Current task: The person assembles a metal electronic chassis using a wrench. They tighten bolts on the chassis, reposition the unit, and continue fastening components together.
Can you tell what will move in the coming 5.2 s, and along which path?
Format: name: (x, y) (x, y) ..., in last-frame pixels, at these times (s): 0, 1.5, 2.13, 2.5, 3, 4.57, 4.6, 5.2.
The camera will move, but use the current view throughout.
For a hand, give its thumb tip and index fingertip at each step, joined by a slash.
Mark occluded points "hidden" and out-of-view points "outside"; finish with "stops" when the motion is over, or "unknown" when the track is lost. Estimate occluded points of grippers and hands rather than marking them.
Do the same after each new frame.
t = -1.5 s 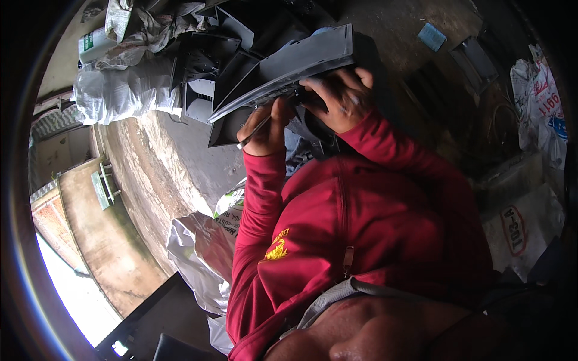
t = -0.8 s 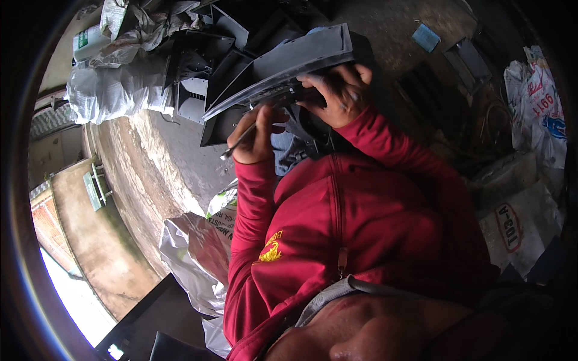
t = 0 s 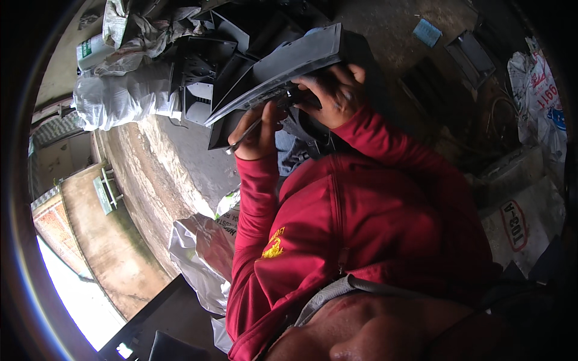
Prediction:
silver combination wrench: (247, 134) (255, 129) (275, 124) (245, 122) (280, 126) (248, 136) (252, 133) (273, 121)
left hand: (270, 108)/(270, 103) (274, 104)/(275, 100) (289, 101)/(286, 96) (270, 98)/(281, 95) (293, 104)/(294, 94) (270, 108)/(279, 102) (274, 108)/(279, 102) (292, 102)/(291, 96)

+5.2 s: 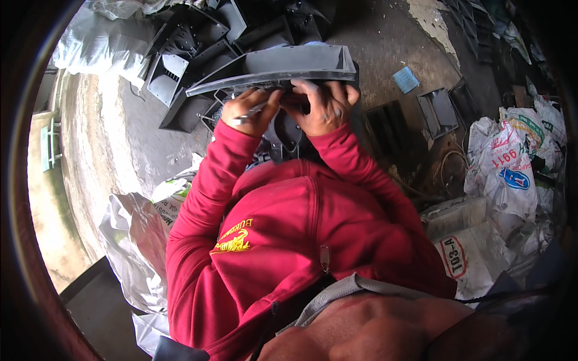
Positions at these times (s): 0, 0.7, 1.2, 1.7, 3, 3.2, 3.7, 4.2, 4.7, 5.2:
dark gray horn-shaped chassis: (282, 81) (281, 81) (289, 86) (287, 94) (284, 87) (287, 80) (263, 105) (279, 35) (311, 81) (293, 98)
silver combination wrench: (253, 112) (280, 119) (256, 119) (238, 118) (252, 108) (248, 96) (227, 64) (208, 34) (239, 37) (305, 67)
left hand: (279, 99)/(279, 94) (288, 103)/(283, 95) (277, 106)/(280, 95) (263, 100)/(274, 99) (275, 99)/(278, 104) (265, 87)/(276, 89) (216, 89)/(220, 79) (228, 39)/(222, 35) (259, 51)/(246, 37) (296, 66)/(296, 50)
right hand: (287, 105)/(296, 83) (294, 100)/(298, 85) (286, 106)/(300, 94) (290, 109)/(302, 97) (297, 105)/(304, 94) (300, 99)/(308, 89) (251, 60)/(249, 47) outside (355, 52)/(353, 44) (298, 101)/(302, 82)

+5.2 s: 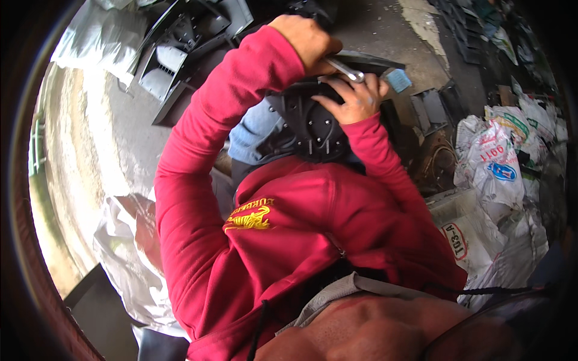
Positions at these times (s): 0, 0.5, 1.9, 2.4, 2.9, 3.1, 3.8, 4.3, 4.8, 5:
dark gray horn-shaped chassis: (321, 95) (312, 89) (307, 81) (306, 79) (307, 74) stops
silver combination wrench: (340, 66) (202, 102) (208, 100) (295, 81) (307, 79) (301, 87) (287, 107) (295, 108) (290, 102) (290, 99)
left hand: (332, 63)/(331, 48) (204, 107)/(201, 109) (232, 99)/(233, 94) (299, 85)/(290, 76) (303, 87)/(300, 76) (296, 92)/(304, 78) (292, 105)/(294, 82) (299, 106)/(299, 80) stops
right hand: (320, 98)/(327, 79) (320, 103)/(319, 85) (311, 101)/(313, 82) (309, 101)/(313, 83) (307, 98)/(319, 77) (306, 99)/(315, 79) (307, 101)/(313, 76) stops

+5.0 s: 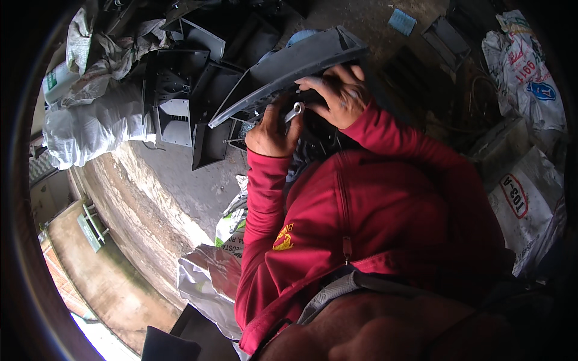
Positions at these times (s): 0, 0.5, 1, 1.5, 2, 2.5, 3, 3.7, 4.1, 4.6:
silver combination wrench: (291, 115) (291, 114) (298, 116) (299, 115) (297, 115) (291, 116) (264, 120) (313, 142) (238, 143) (257, 138)
left hand: (302, 114)/(287, 92) (306, 112)/(288, 93) (309, 111)/(289, 90) (308, 112)/(289, 91) (304, 111)/(288, 94) (298, 112)/(286, 95) (283, 114)/(279, 101) (313, 147)/(317, 143) (253, 131)/(254, 121) (275, 114)/(271, 98)

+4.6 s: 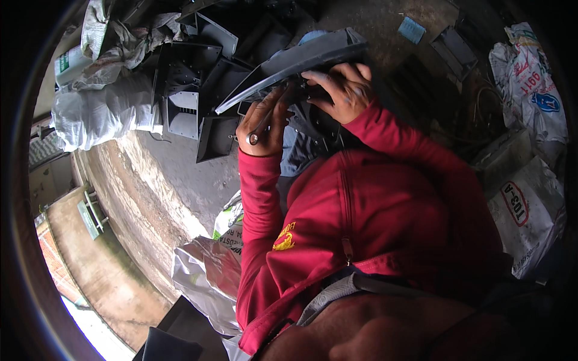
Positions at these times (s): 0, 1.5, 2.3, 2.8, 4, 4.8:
silver combination wrench: (262, 129) (260, 121) (247, 107) (267, 122) (247, 116) (246, 124)
left hand: (281, 107)/(278, 92) (283, 96)/(284, 97) (267, 88)/(278, 90) (292, 97)/(289, 97) (275, 99)/(279, 95) (265, 99)/(273, 102)
right hand: (315, 100)/(305, 75) (310, 99)/(310, 80) (309, 101)/(307, 87) (312, 99)/(310, 82) stops

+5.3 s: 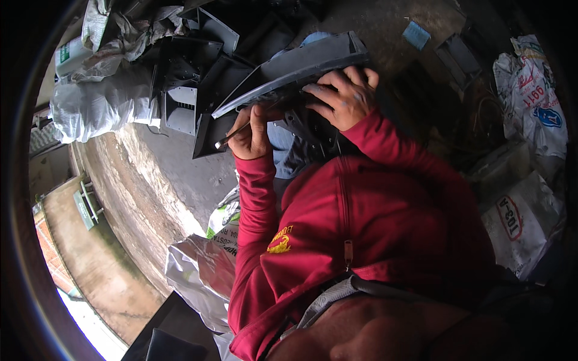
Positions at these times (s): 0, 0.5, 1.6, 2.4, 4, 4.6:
silver combination wrench: (236, 133) (298, 130) (256, 124) (290, 129) (246, 118) (244, 131)
left hand: (260, 107)/(269, 102) (305, 106)/(302, 99) (287, 106)/(287, 97) (300, 105)/(298, 95) (274, 100)/(281, 99) (262, 109)/(271, 101)

